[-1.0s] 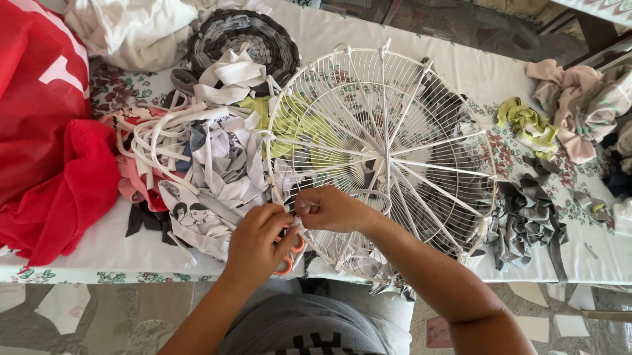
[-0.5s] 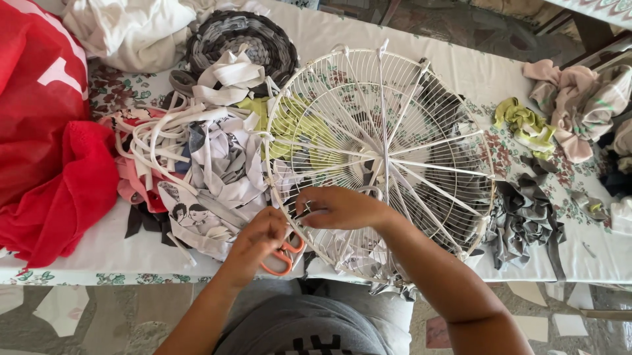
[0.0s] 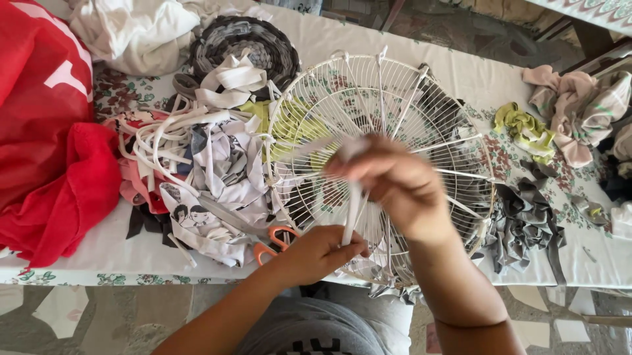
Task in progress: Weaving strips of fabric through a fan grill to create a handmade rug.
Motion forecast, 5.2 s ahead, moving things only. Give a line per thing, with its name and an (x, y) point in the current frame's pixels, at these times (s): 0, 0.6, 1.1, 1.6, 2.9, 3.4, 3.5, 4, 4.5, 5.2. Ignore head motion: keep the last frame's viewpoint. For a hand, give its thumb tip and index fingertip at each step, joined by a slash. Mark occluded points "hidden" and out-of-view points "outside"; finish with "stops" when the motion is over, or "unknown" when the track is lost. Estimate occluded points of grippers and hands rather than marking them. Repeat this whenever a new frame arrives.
orange-handled scissors: (257, 234) (257, 234) (257, 234) (257, 234) (257, 234) (257, 234) (257, 234) (257, 234) (257, 234) (332, 224)
white fabric strip with black print: hidden hidden (225, 162) (236, 152) (364, 112) (349, 175) (330, 176) (279, 163) (283, 154) (299, 164)
narrow white fabric strip: (353, 202) (285, 222) hidden hidden hidden hidden hidden hidden hidden hidden
left hand: (355, 248)/(361, 256) (275, 216)/(283, 194) (278, 232)/(284, 212) (270, 215)/(271, 208) (243, 128)/(249, 128) (334, 194)/(342, 191) (314, 185)/(325, 189) (250, 148)/(249, 129) (255, 154)/(262, 149) (297, 138)/(296, 138)
right hand: (365, 183)/(341, 180) (300, 199)/(288, 200) (243, 164)/(222, 158) (260, 131)/(257, 128) (525, 83)/(506, 87) (389, 134)/(384, 134) (362, 155)/(367, 147) (274, 212)/(275, 202) (267, 198)/(275, 189) (396, 189)/(386, 199)

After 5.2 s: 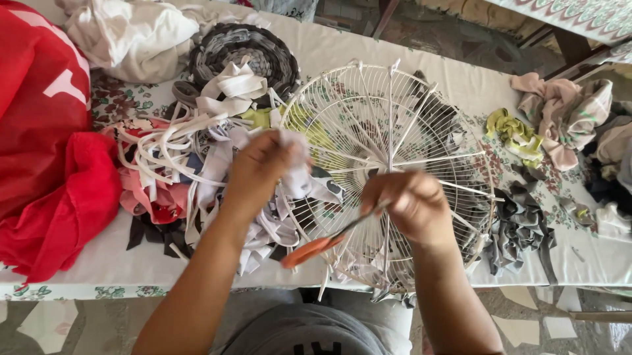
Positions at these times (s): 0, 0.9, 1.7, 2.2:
orange-handled scissors: (338, 236) (347, 184) (349, 215) (386, 196)
white fabric strip with black print: (298, 173) (316, 180) (322, 223) (327, 194)
left hand: (297, 147)/(295, 147) (357, 199)/(352, 194) (323, 238)/(324, 209) (330, 206)/(333, 163)
right hand: (396, 198)/(386, 208) (354, 213)/(355, 172) (348, 235)/(345, 211) (374, 228)/(384, 181)

